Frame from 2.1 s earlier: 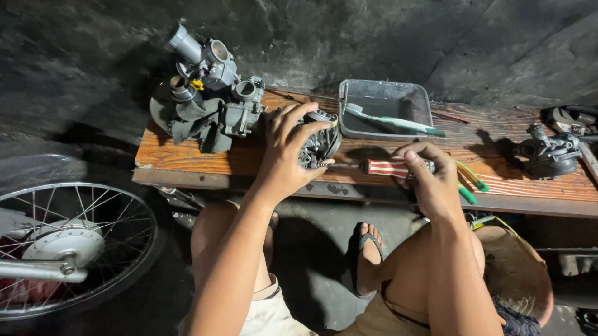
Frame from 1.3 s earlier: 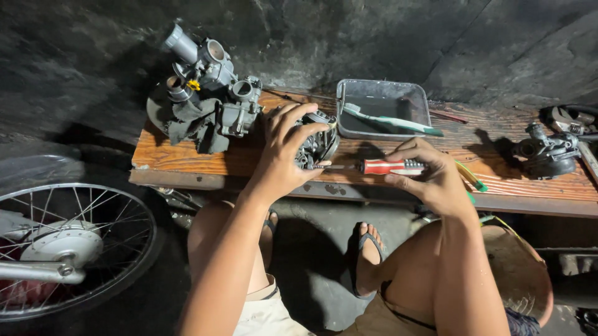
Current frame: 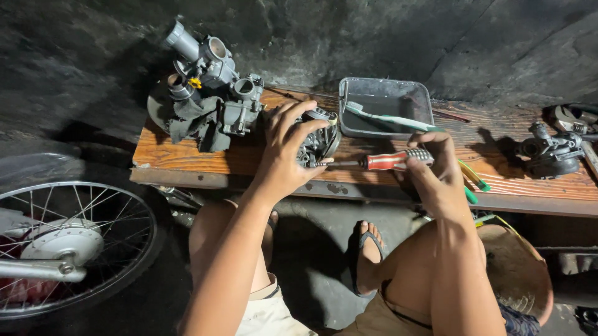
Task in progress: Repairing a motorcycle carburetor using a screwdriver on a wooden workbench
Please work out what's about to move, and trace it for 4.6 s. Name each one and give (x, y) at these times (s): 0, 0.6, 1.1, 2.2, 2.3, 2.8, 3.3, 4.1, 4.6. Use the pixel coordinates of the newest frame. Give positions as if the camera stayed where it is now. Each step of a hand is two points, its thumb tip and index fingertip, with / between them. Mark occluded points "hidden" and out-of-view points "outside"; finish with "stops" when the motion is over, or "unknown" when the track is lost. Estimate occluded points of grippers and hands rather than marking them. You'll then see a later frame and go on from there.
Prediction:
right hand: (408, 159)/(420, 140) (401, 173)/(417, 143) (403, 169)/(417, 145) (404, 164)/(409, 149) (399, 177)/(411, 149) (410, 152)/(406, 147) (402, 172)/(402, 153) (412, 153)/(406, 147) (406, 155)/(405, 150)

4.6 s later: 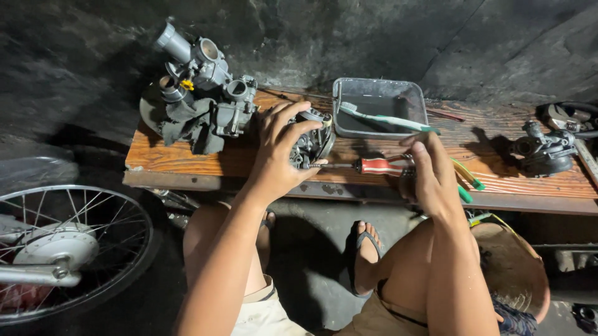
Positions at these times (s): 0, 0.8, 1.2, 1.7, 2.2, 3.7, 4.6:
right hand: (399, 155)/(399, 150) (404, 154)/(401, 144) (399, 160)/(403, 138) (392, 174)/(410, 142) (394, 158)/(400, 150) (386, 172)/(383, 155) (397, 164)/(393, 157)

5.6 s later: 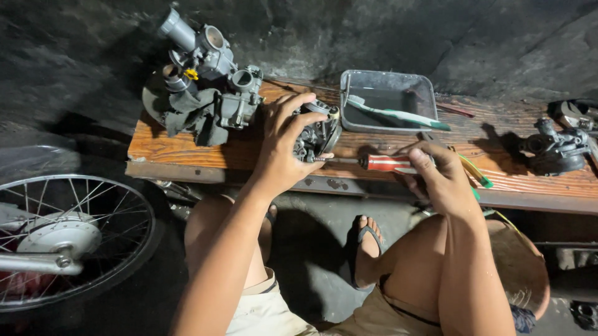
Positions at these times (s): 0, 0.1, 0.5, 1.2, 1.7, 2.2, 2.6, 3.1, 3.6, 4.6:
right hand: (415, 152)/(405, 158) (405, 160)/(397, 155) (396, 169)/(404, 141) (412, 159)/(411, 134) (407, 170)/(425, 136) (411, 158)/(427, 125) (419, 147)/(405, 135) (429, 144)/(428, 134) (419, 142)/(416, 130) (395, 161)/(391, 171)

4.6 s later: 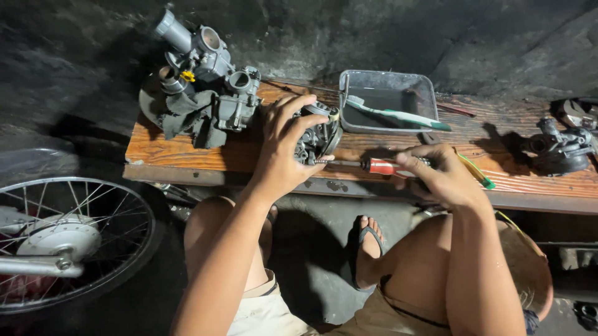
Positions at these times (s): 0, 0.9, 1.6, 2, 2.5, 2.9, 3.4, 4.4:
right hand: (395, 162)/(391, 172) (407, 147)/(404, 157) (414, 151)/(408, 147) (403, 170)/(420, 141) (411, 169)/(426, 142) (410, 155)/(411, 139) (416, 154)/(413, 124) (398, 169)/(412, 143)

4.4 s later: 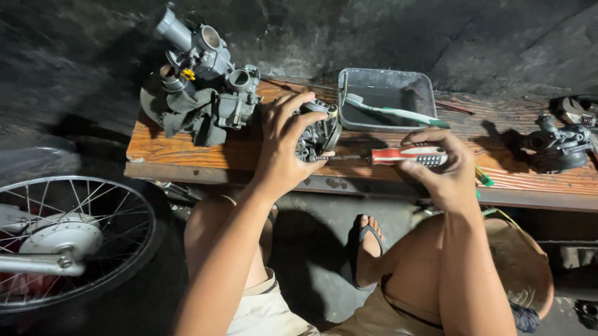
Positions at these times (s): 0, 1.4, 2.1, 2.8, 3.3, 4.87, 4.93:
stars-and-stripes handled screwdriver: (387, 156) (384, 153) (391, 153) (375, 154) stops
left hand: (330, 153)/(326, 116) (330, 154)/(324, 116) (330, 144)/(310, 135) (328, 153)/(323, 149) (324, 153)/(322, 151) stops
right hand: (396, 166)/(410, 141) (415, 141)/(409, 140) (416, 161)/(425, 143) (362, 161)/(364, 132) (325, 151)/(330, 116) (481, 145)/(486, 116) (484, 148)/(488, 119)

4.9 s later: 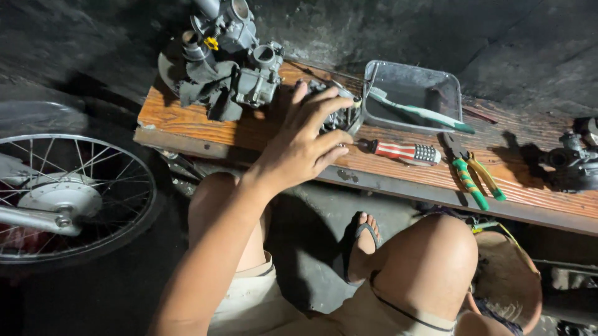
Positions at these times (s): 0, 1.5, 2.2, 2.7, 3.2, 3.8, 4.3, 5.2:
stars-and-stripes handled screwdriver: (390, 150) (390, 150) (392, 146) (401, 154) stops
right hand: (500, 159)/(509, 130) (559, 247)/(559, 186) (398, 165)/(407, 140) (410, 167)/(413, 150) (412, 168)/(414, 154) (410, 168)/(416, 151) (416, 164)/(424, 144) (417, 160)/(422, 148)

